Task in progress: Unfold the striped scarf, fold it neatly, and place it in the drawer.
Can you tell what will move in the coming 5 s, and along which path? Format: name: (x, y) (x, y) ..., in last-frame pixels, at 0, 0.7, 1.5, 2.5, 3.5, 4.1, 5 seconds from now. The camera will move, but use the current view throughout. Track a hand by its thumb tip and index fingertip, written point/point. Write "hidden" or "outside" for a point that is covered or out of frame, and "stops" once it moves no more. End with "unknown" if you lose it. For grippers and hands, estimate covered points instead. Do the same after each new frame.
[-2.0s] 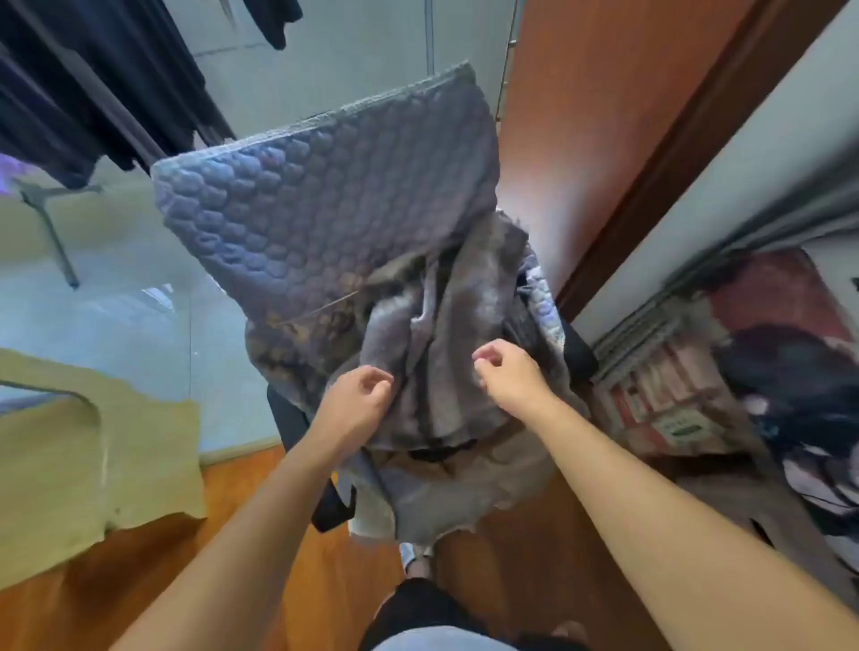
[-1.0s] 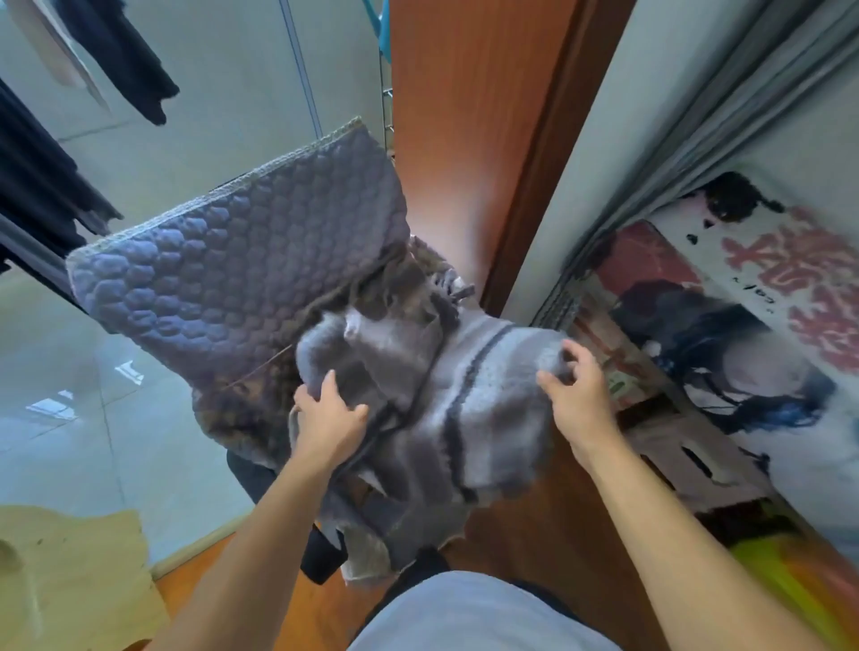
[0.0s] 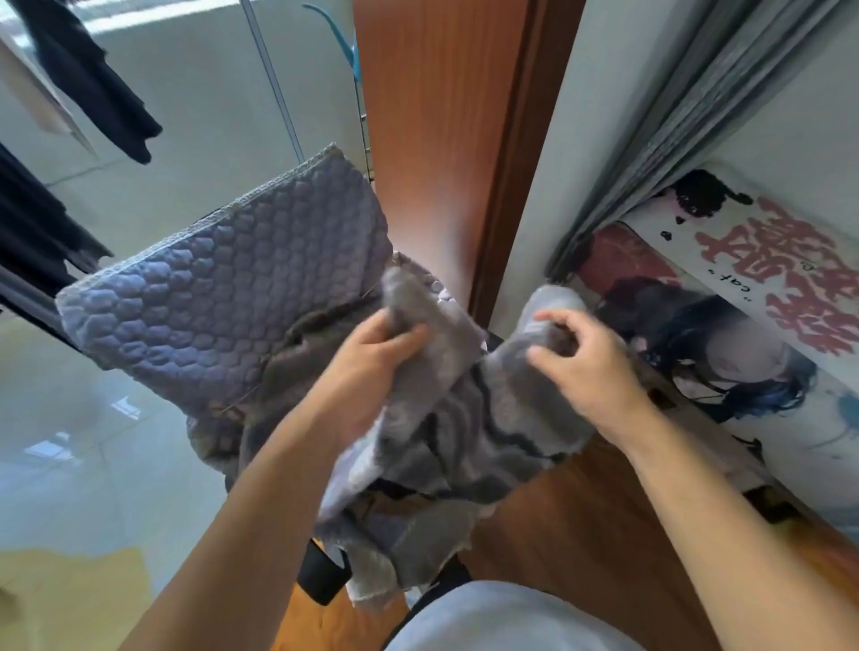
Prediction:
gray striped fringed scarf: (436, 409) (494, 407) outside outside outside outside outside
left hand: (429, 332)/(440, 320) (433, 184)/(441, 204) unknown
right hand: (529, 348)/(532, 320) (639, 332)/(660, 343) unknown

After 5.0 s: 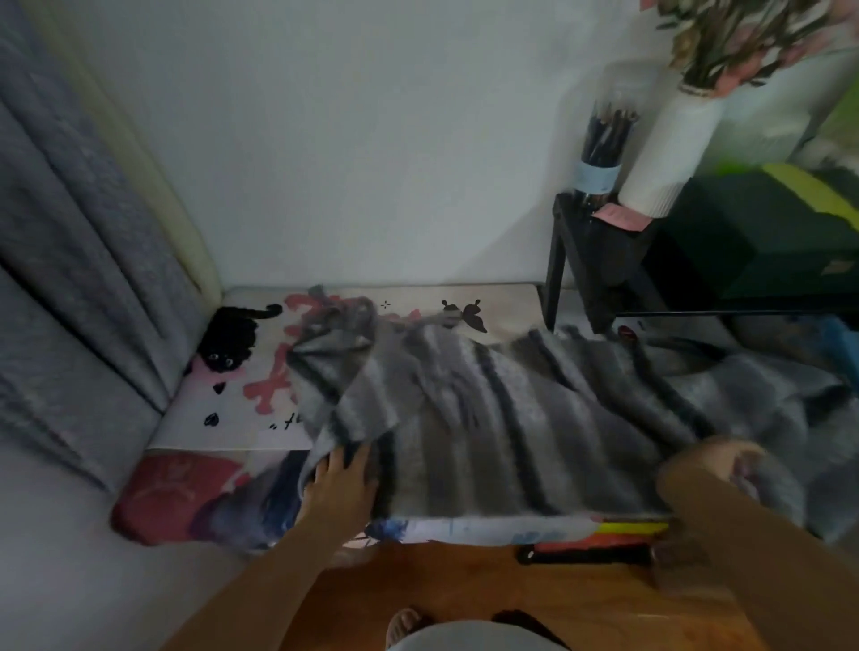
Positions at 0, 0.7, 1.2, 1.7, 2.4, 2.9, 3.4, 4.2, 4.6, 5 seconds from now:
gray striped fringed scarf: (537, 423) (470, 441) (335, 279) (401, 405) (447, 428) (437, 425) (410, 424) (424, 417) (465, 427) (494, 422)
left hand: (377, 478)/(366, 439) (239, 460)/(245, 471) (51, 197)/(89, 178) (153, 474)/(168, 473) (319, 491)/(322, 461) (310, 416)/(307, 402) (223, 388)/(226, 390) (402, 396)/(413, 366) (416, 462)/(430, 424) (541, 505)/(524, 455)
right hand: (689, 476)/(708, 478) (387, 532)/(393, 451) (448, 337)/(441, 309) (486, 497)/(458, 475) (545, 422)/(553, 405) (495, 432)/(481, 403) (455, 436)/(453, 403) (559, 387)/(558, 389) (602, 379)/(616, 353) (731, 466)/(787, 424)

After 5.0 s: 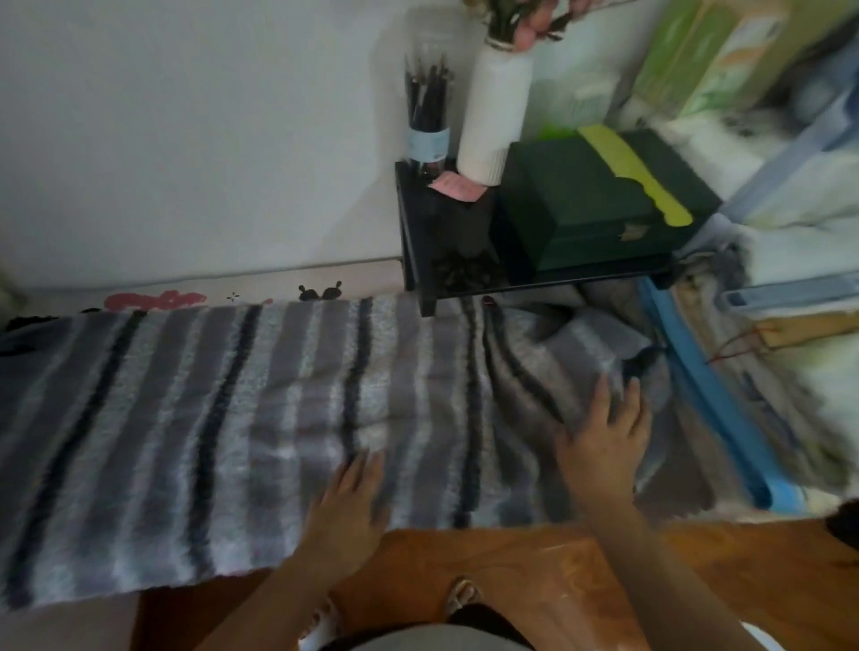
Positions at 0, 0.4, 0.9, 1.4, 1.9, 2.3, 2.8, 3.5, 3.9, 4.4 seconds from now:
gray striped fringed scarf: (336, 423) (368, 432) (326, 446) (184, 455) (161, 463) (128, 468) (18, 446) (155, 441) (172, 451) (156, 456)
left hand: (389, 501)/(376, 450) (377, 505)/(374, 462) (357, 486)/(360, 470) (126, 505)/(107, 472) (246, 508)/(234, 444) (241, 527)/(250, 496) outside (174, 463)/(165, 440) (194, 537)/(205, 520) (186, 465)/(156, 403)
right hand: (563, 433)/(606, 388) (732, 393)/(715, 384) (576, 395)/(577, 404) (126, 561)/(115, 565) (376, 454)/(441, 416) (389, 410)/(396, 429) (8, 152)/outside (402, 472)/(416, 476) (425, 453)/(448, 438) (347, 441)/(325, 408)

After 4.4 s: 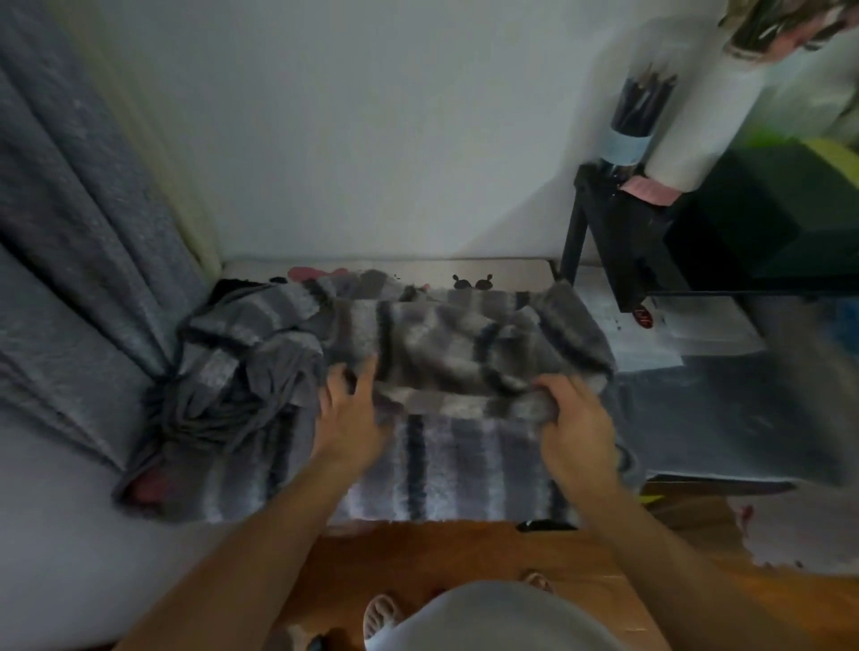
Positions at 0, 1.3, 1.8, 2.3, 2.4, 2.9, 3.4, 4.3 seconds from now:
gray striped fringed scarf: (383, 403) (419, 409) (370, 406) (353, 407) (360, 410) (418, 438) (394, 457) (423, 438)
left hand: (392, 417)/(373, 359) (259, 514)/(248, 479) (196, 508)/(196, 500) (171, 436)/(169, 424) (215, 416)/(217, 402) (260, 411)/(258, 403) (209, 421)/(210, 429) (146, 361)/(158, 353)
right hand: (559, 414)/(538, 381) (361, 506)/(339, 476) (194, 497)/(199, 441) (307, 374)/(300, 355) (304, 376)/(308, 375) (449, 365)/(445, 360) (235, 431)/(234, 404) (407, 425)/(403, 381)

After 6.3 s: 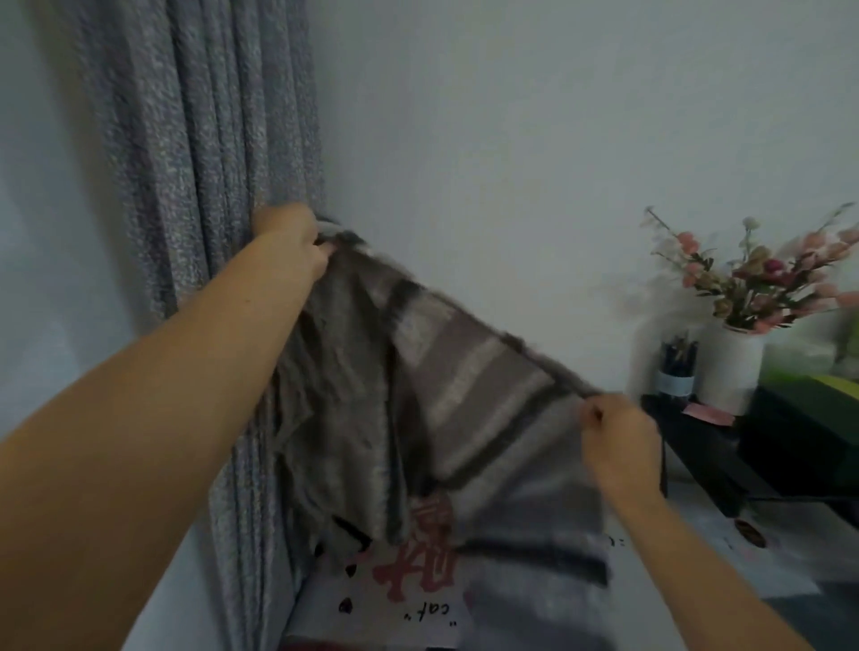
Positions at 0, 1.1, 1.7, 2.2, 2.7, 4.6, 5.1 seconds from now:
gray striped fringed scarf: (463, 443) (615, 540) outside (652, 545) (740, 517) hidden outside
left hand: (302, 225)/(299, 199) (561, 424)/(549, 396) (674, 389)/(652, 411) (628, 316)/(548, 329) (459, 349)/(426, 375) unknown
right hand: (597, 411)/(587, 415) (600, 414)/(588, 415) (704, 465)/(722, 391) outside outside unknown

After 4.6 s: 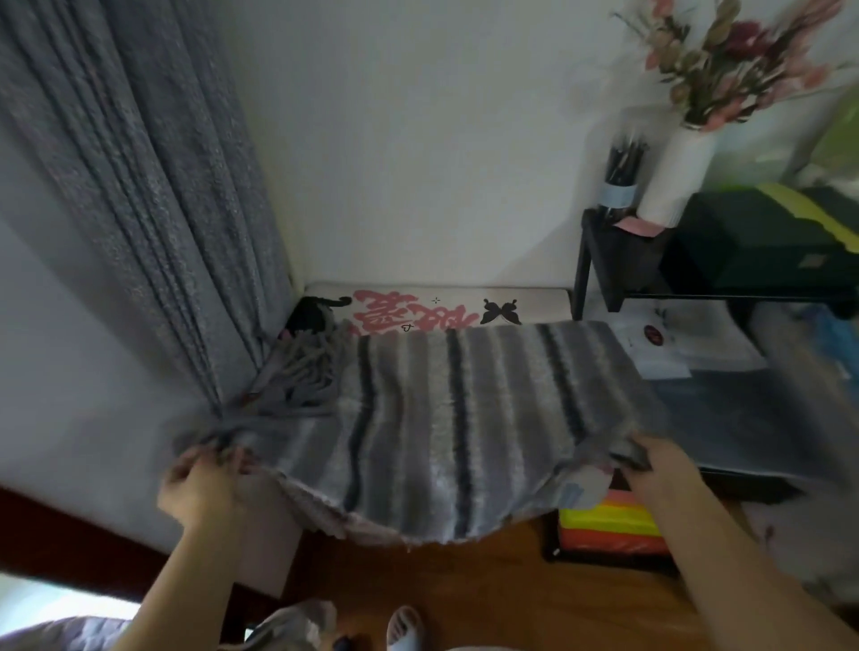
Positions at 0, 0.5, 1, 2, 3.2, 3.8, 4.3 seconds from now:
gray striped fringed scarf: hidden (439, 402) (536, 182) (446, 282) (427, 158) (423, 344) (427, 364)

